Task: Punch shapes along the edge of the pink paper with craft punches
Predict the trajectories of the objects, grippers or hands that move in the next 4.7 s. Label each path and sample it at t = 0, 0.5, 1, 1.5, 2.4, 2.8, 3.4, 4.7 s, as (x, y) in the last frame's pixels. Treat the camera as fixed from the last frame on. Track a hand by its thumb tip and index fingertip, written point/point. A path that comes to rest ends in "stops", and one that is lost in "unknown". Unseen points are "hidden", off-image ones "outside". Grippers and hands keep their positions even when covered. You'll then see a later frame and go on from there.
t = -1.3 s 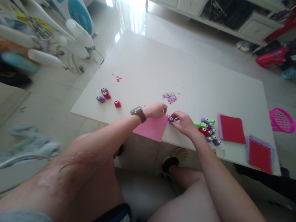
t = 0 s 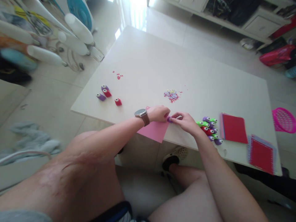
purple craft punch: (170, 120) (170, 119) (170, 119) (170, 119) (180, 115) (184, 118) hidden hidden
left hand: (166, 119)/(165, 119) (166, 120)/(166, 119) (166, 120)/(166, 119) (166, 120)/(166, 119) (164, 120)/(164, 118) (163, 119)/(163, 117) (162, 119)/(162, 115) (159, 117)/(159, 113)
right hand: (169, 119)/(170, 120) (170, 118)/(171, 119) (170, 118)/(171, 118) (169, 119)/(172, 118) (180, 119)/(177, 116) (182, 119)/(178, 114) (176, 121)/(171, 119) (176, 117)/(172, 109)

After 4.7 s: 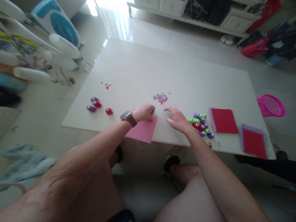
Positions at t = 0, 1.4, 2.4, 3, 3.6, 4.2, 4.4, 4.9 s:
pink paper sheet: (143, 128) (149, 126) (149, 126) (148, 126) (151, 124) stops
red craft punch: (109, 111) hidden (162, 114) (169, 112) (168, 112) (167, 112) (167, 112) (164, 115)
left hand: (152, 120)/(152, 116) (126, 109)/(128, 107) (156, 118)/(162, 110) (151, 119)/(152, 114) (153, 112)/(155, 112) stops
right hand: (168, 117)/(163, 111) (174, 117)/(173, 117) (161, 117)/(159, 115) (170, 114)/(167, 113) (169, 114)/(168, 113) (168, 114)/(168, 113) (169, 114)/(168, 113) (166, 117)/(165, 117)

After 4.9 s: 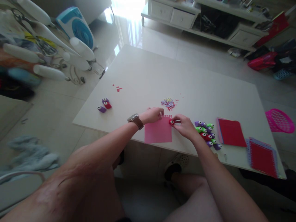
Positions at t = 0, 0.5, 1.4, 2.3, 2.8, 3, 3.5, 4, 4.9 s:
pink paper sheet: (159, 129) (156, 134) (156, 134) (156, 135) (156, 134) (155, 134) (155, 134) (154, 134) (156, 130)
left hand: (161, 117)/(162, 117) (163, 127)/(161, 124) (163, 129)/(162, 125) (163, 128)/(162, 124) (161, 129)/(160, 125) (161, 129)/(160, 124) (159, 128)/(158, 124) (160, 129)/(159, 124) (152, 109)/(151, 108)
right hand: (172, 123)/(171, 123) (171, 127)/(169, 126) (168, 125)/(169, 124) (168, 125)/(172, 124) (171, 128)/(171, 123) (176, 126)/(173, 125) (182, 127)/(178, 124) (176, 123)/(172, 115) (182, 126)/(179, 126)

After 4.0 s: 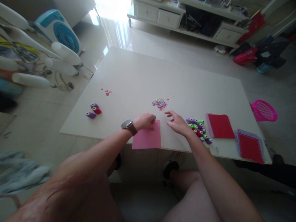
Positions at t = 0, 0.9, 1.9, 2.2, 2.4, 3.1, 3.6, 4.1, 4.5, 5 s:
pink paper sheet: (147, 136) (148, 131) (148, 131) (148, 131) (148, 131) (148, 131) (148, 131) (148, 132) (148, 131) (150, 130)
red craft punch: (97, 110) (97, 110) (118, 114) stops
purple craft punch: (94, 106) (94, 106) (94, 106) (94, 106) (101, 106) (124, 106) (163, 120) stops
left hand: (153, 129)/(152, 125) (144, 111)/(143, 109) (114, 115)/(119, 110) (107, 114)/(109, 109) (112, 113)/(113, 107) (127, 107)/(127, 103) (163, 121)/(159, 116) (150, 124)/(151, 117) (149, 118)/(151, 120) (151, 117)/(155, 117)
right hand: (169, 122)/(164, 114) (174, 124)/(172, 125) (170, 124)/(168, 125) (170, 124)/(168, 126) (169, 125)/(167, 126) (167, 123)/(166, 124) (162, 123)/(159, 121) (170, 123)/(168, 122) (169, 123)/(164, 121) (167, 123)/(166, 121)

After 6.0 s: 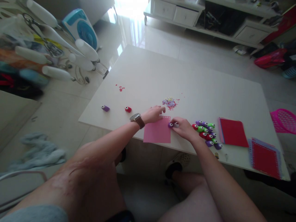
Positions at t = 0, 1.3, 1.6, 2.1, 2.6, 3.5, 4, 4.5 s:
purple craft punch: (171, 125) (169, 125) (170, 125) (173, 124) (188, 126) hidden hidden (190, 127)
purple craft punch: (105, 108) (105, 108) (105, 108) (105, 108) (105, 108) (105, 108) (105, 108) (126, 111)
left hand: (162, 117)/(165, 114) (162, 126)/(163, 124) (162, 126)/(162, 124) (162, 126)/(162, 123) (161, 126)/(161, 123) (162, 125)/(162, 123) (145, 106)/(149, 106) (114, 110)/(115, 108)
right hand: (173, 126)/(171, 126) (169, 125)/(171, 124) (169, 125)/(172, 124) (174, 126)/(172, 124) (188, 126)/(185, 123) (177, 122)/(173, 118) (173, 126)/(168, 121) (167, 127)/(162, 124)

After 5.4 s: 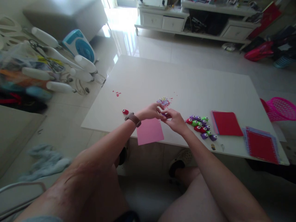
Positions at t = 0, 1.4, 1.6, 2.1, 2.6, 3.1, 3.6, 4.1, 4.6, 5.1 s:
pink paper sheet: (150, 131) (145, 139) (146, 134) (150, 127) stops
purple craft punch: (164, 115) (166, 124) (165, 122) (163, 118) (163, 118) (161, 121) (161, 122) (160, 121) (162, 122) (168, 119)
left hand: (166, 119)/(165, 112) (153, 132)/(154, 127) (153, 124)/(154, 124) (153, 117)/(159, 114) (154, 116)/(160, 113) (157, 116)/(161, 112) (158, 125)/(157, 121) stops
right hand: (161, 119)/(160, 115) (169, 125)/(166, 124) (169, 124)/(166, 123) (165, 120)/(165, 118) (166, 121)/(165, 119) (164, 122)/(163, 123) (162, 122)/(164, 122) (161, 121)/(163, 122) (162, 122)/(164, 121) (168, 122)/(168, 118)

